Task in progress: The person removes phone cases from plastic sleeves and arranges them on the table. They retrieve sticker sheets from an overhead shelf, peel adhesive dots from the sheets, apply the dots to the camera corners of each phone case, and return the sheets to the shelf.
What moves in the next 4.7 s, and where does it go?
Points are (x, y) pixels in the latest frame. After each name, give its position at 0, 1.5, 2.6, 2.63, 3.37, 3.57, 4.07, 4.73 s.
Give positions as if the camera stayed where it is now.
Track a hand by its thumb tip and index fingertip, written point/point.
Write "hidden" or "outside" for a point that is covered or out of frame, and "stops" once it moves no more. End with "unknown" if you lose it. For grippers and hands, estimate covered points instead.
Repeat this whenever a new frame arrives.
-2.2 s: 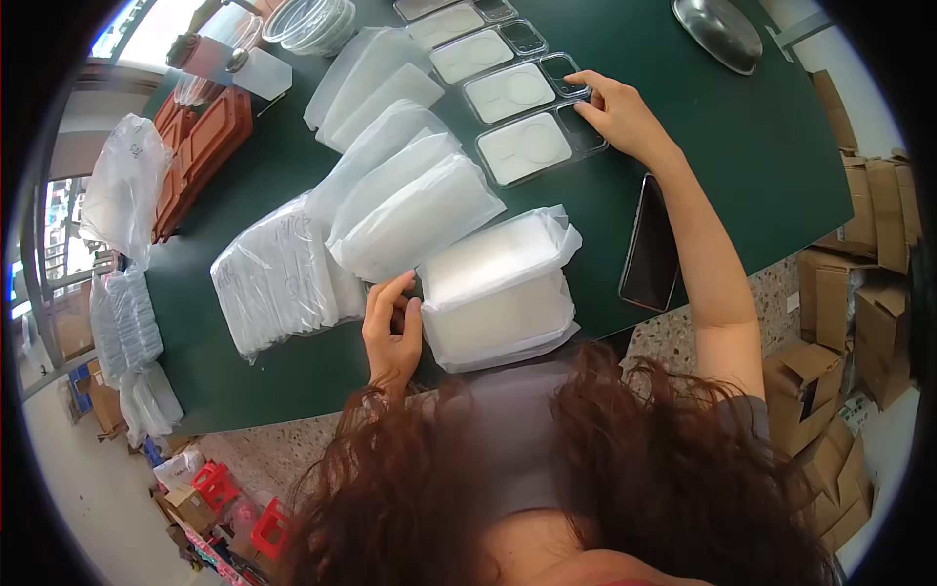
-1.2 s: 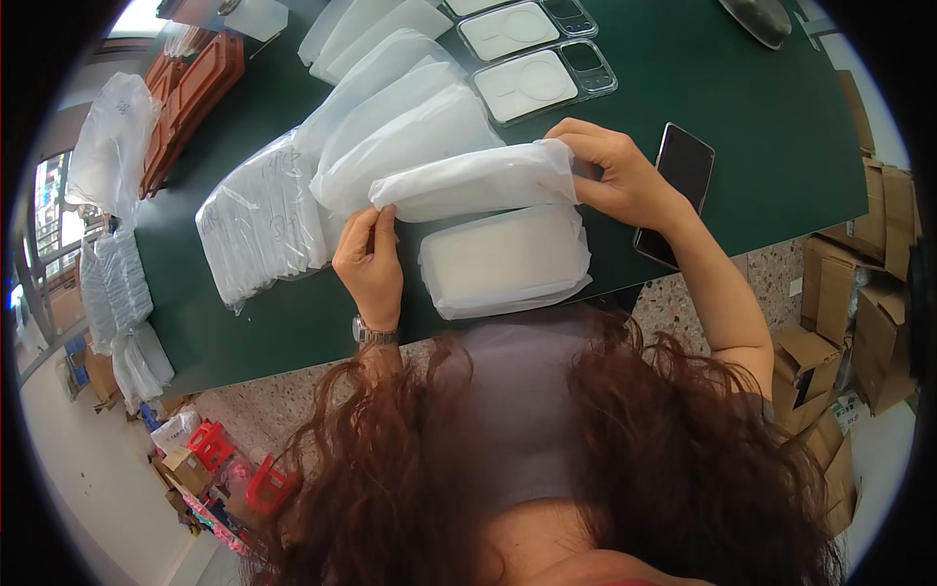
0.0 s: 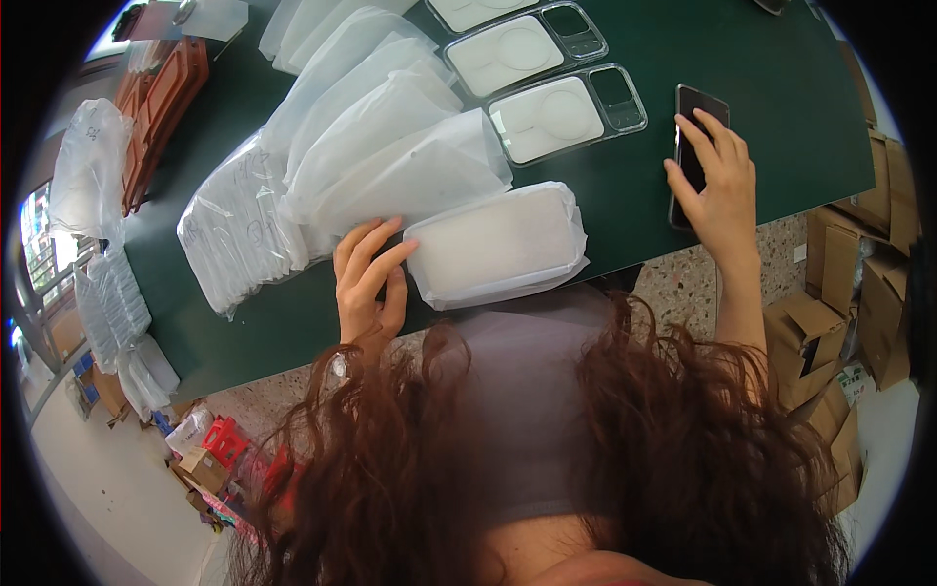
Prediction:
clear phone case with white insert: hidden (614, 205) (590, 184) (590, 184) (590, 184) (590, 184) (592, 180) outside
clear phone case with white insert: hidden hidden (478, 217) (500, 217) (600, 257) (601, 253) (603, 250) (679, 33)
black smartphone: (698, 154) (718, 140) stops
white plastic sleeve: (495, 243) (434, 190) (414, 173) stops
white plastic sleeve: hidden (480, 263) (463, 219) (457, 220) (471, 260) (467, 260) (472, 253) (478, 256)
left hand: (397, 267)/(412, 241) (350, 257)/(334, 240) (376, 258)/(372, 247) (369, 258)/(365, 249) (440, 311)/(440, 270) (449, 311)/(440, 260) stops
right hand: (678, 161)/(684, 118) (675, 184)/(669, 159) (556, 225)/(540, 197) (574, 213)/(562, 184) (655, 218)/(661, 221) (656, 210)/(665, 216) (660, 206)/(649, 177) outside

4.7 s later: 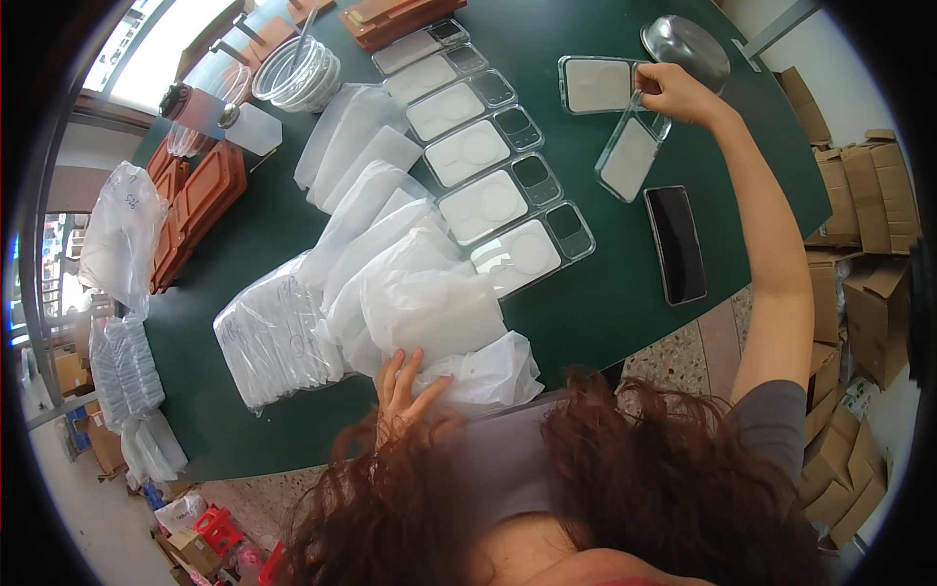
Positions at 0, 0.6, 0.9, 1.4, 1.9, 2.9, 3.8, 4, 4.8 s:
clear phone case with white insert: (605, 84) (511, 28) (492, 25) (484, 22) stops
clear phone case with white insert: (632, 152) (542, 58) (526, 54) (529, 52) (523, 47) (519, 52) hidden hidden (510, 44)
white plastic sleeve: (480, 374) (484, 377) (485, 379) (483, 378) (484, 375) (481, 374) (436, 377) (462, 373) (365, 325)
white plastic sleeve: (486, 397) (486, 397) (486, 397) (486, 397) (486, 397) (486, 397) (486, 397) (474, 409) (442, 363)
right hand: (648, 101)/(650, 94) (552, 25)/(558, 25) (531, 17)/(532, 15) (558, 28)/(556, 16) (554, 28)/(542, 16) (537, 27)/(532, 15) (541, 382)/(507, 375) (531, 373)/(506, 369) (501, 351)/(491, 337)

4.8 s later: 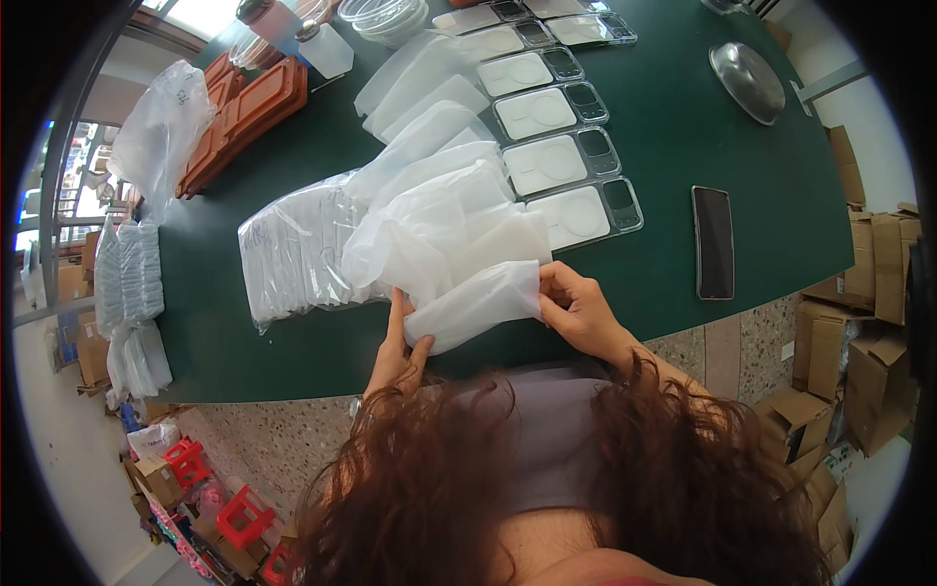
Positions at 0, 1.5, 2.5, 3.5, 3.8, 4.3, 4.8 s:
clear phone case with white insert: (480, 303) (646, 68) (618, 67) stops
bunch of white plastic sleeves: (436, 190) (436, 190) (460, 214) (471, 211) (466, 199) (459, 200) (444, 203)
white plastic sleeve: (473, 305) (458, 225) (462, 247) hidden hidden hidden hidden
left hand: (428, 336)/(392, 287) (496, 320)/(469, 263) (484, 339)/(486, 321) (505, 338)/(518, 298) (490, 334)/(506, 297) (467, 316)/(485, 279) (461, 322)/(480, 289)
right hand: (534, 303)/(527, 288) (664, 70)/(672, 61) (537, 332)/(499, 284) (420, 100)/(385, 60) (421, 111)/(406, 71) (407, 157)/(407, 135) (473, 231)/(415, 161)

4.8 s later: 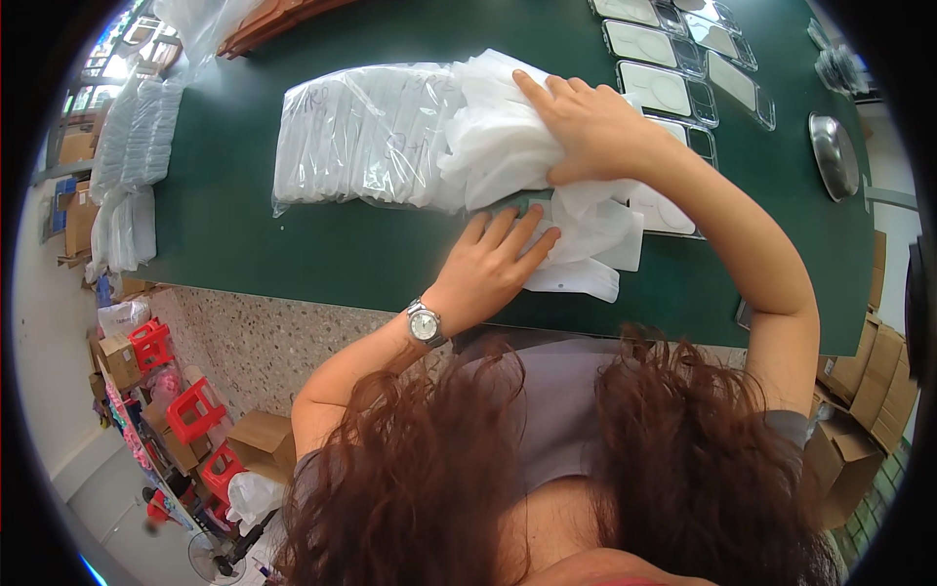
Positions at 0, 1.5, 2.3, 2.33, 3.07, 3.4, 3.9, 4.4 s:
plastic-wrapped pack of sleeved cases: (366, 138) (366, 138) (355, 136) (357, 134) (274, 114) (249, 116) (249, 102) (248, 107)
bunch of white plastic sleeves: (520, 135) (499, 184) (582, 25) (575, 22) (354, 42) (336, 43) (323, 29) (332, 21)
left hand: (516, 262)/(551, 234) (522, 295)/(537, 271) (464, 209)/(450, 149) (459, 207)/(448, 150) (273, 148)/(226, 140) (361, 106)/(311, 65) (348, 70)/(319, 37) (363, 80)/(344, 33)
right hand: (562, 173)/(526, 79) (563, 199)/(533, 131) (583, 69)/(595, 33) (575, 56)/(589, 24) (316, 50)/outside (303, 26)/outside (332, 8)/(368, 15) (658, 168)/(665, 127)

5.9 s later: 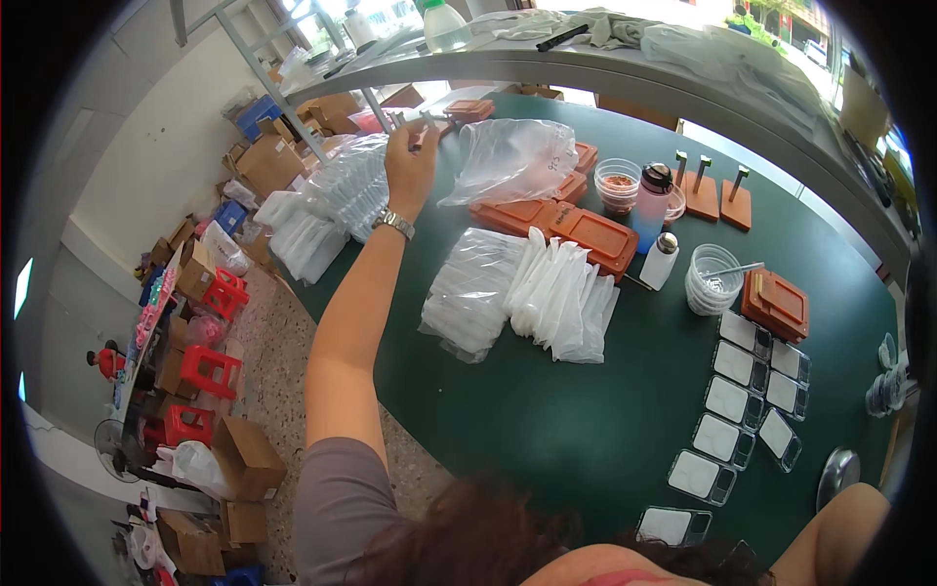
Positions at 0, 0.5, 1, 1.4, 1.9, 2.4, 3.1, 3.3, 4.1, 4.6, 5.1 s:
clear sheet of white dot stickers: hidden (407, 36) (348, 26) (544, 307) (635, 434) (595, 430) (586, 447) (601, 453) (638, 470) (605, 466) (611, 468)
clear sheet of black dot stickers: hidden hidden (853, 141) (853, 141) (853, 141) (851, 126) (837, 133) hidden (607, 464) (576, 456) (585, 463)
left hand: (434, 131)/(425, 124) (410, 57)/(400, 33) (333, 35)/(333, 37) (494, 351)/(516, 334) (605, 448)/(619, 434) (577, 436)/(592, 418) (567, 456)/(578, 436) (576, 455)/(560, 386) (623, 441)/(629, 435) (585, 441)/(591, 436) (597, 443)/(599, 438)

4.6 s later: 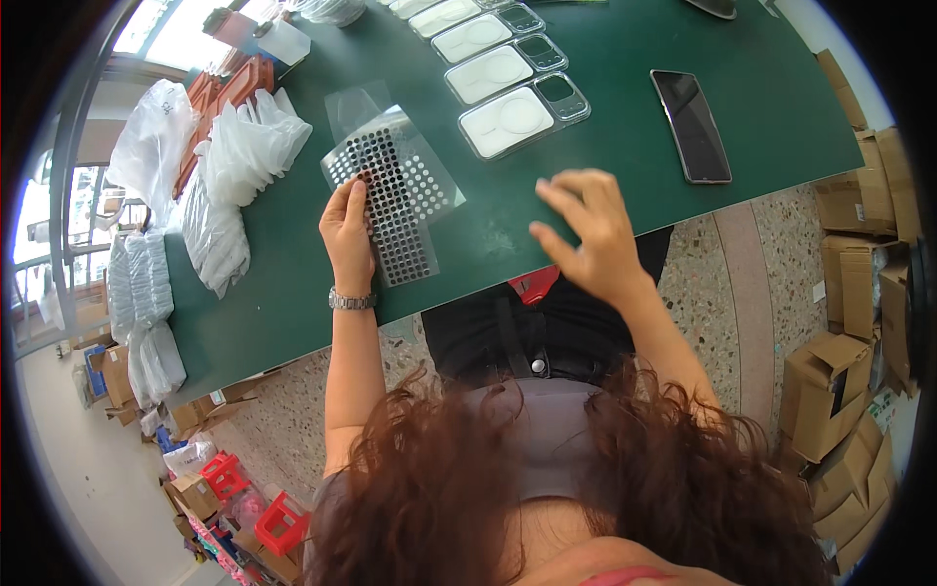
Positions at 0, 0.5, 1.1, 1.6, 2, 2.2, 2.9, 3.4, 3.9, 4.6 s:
clear sheet of white dot stickers: (410, 176) (416, 173) (406, 167) (425, 169) (421, 133) (405, 109) (379, 113) (381, 105) (384, 88) (380, 97)
clear sheet of black dot stickers: (389, 205) (398, 198) (397, 197) (450, 212) (452, 209) (430, 175) (410, 164) (408, 155) (408, 141) (413, 147)
left hand: (358, 183)/(364, 175) (372, 172)/(375, 167) (370, 180)/(372, 176) (417, 192)/(418, 182) (406, 151)/(426, 155) (397, 118)/(411, 127) (359, 121)/(372, 134) (360, 113)/(374, 124) (363, 88)/(384, 104) (371, 99)/(385, 117)
right hand: (545, 230)/(551, 198) (519, 243)/(514, 238) (572, 214)/(566, 204) (573, 172)/(561, 151) (446, 145)/(426, 133) (448, 165)/(424, 146) outside outside (388, 75)/(385, 72) (400, 12)/(403, 11)

